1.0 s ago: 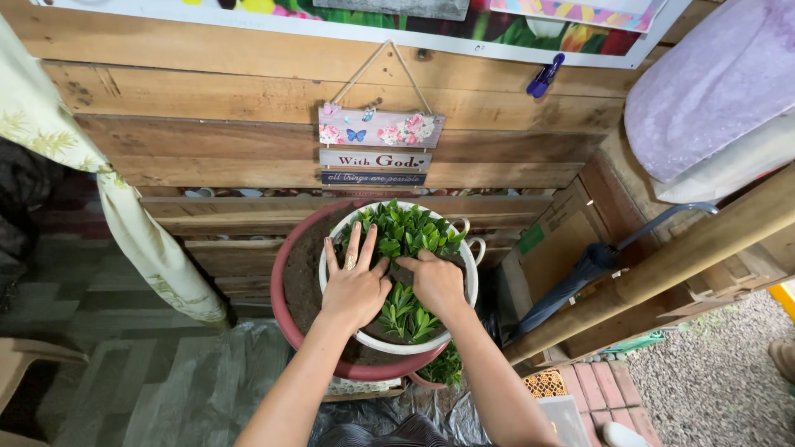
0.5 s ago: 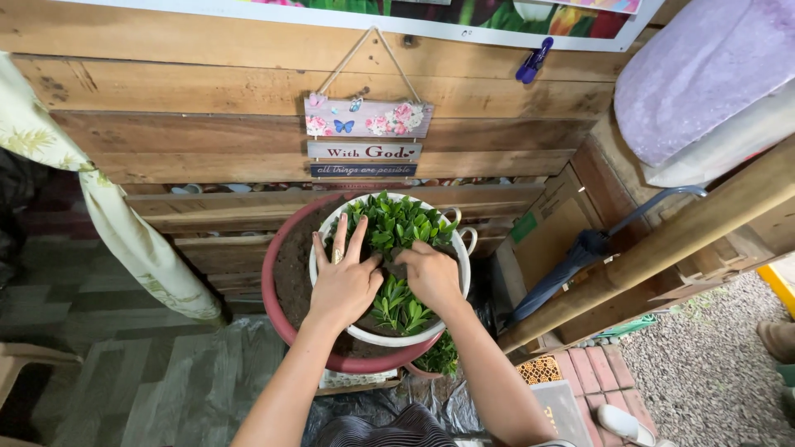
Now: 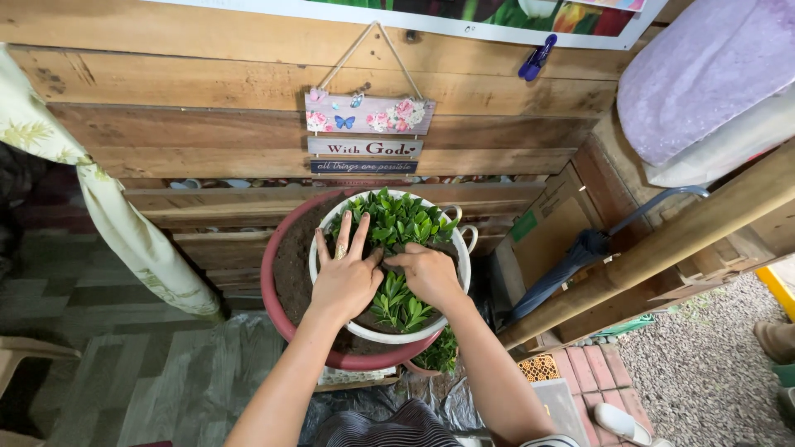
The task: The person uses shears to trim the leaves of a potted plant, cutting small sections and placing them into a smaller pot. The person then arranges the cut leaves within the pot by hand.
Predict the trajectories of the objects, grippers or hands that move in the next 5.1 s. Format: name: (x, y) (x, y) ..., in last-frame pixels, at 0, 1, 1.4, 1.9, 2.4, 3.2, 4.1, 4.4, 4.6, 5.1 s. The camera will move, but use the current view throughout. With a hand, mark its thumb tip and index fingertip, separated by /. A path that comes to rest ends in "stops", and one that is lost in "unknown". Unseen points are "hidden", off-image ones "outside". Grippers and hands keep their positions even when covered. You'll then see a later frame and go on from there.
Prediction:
small leafy green cutting: hidden (402, 277) (403, 266) (367, 234) (352, 230) (351, 230) hidden hidden hidden hidden
left hand: (378, 271)/(379, 254) (389, 283)/(393, 278) (384, 277)/(383, 278) (383, 283)/(360, 259) (384, 282)/(363, 260) (383, 283)/(362, 261) (372, 274)/(352, 251) (368, 274)/(359, 253) (367, 274)/(358, 254) (393, 281)/(384, 257)
right hand: (408, 268)/(389, 260) (415, 277)/(413, 266) (405, 273)/(401, 261) (378, 234)/(376, 225) (366, 232)/(361, 231) (365, 236)/(359, 233) (405, 257)/(383, 248) (392, 269)/(370, 251) (395, 267)/(375, 252) (453, 268)/(429, 251)

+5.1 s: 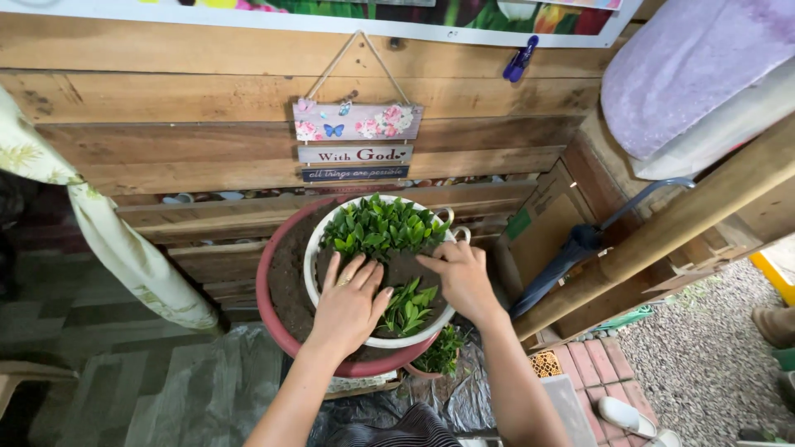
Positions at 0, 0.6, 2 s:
left hand: (385, 290)/(374, 266) (401, 295)/(383, 268) (403, 290)/(373, 256)
right hand: (445, 272)/(420, 256) (425, 273)/(401, 256) (407, 275)/(395, 255)

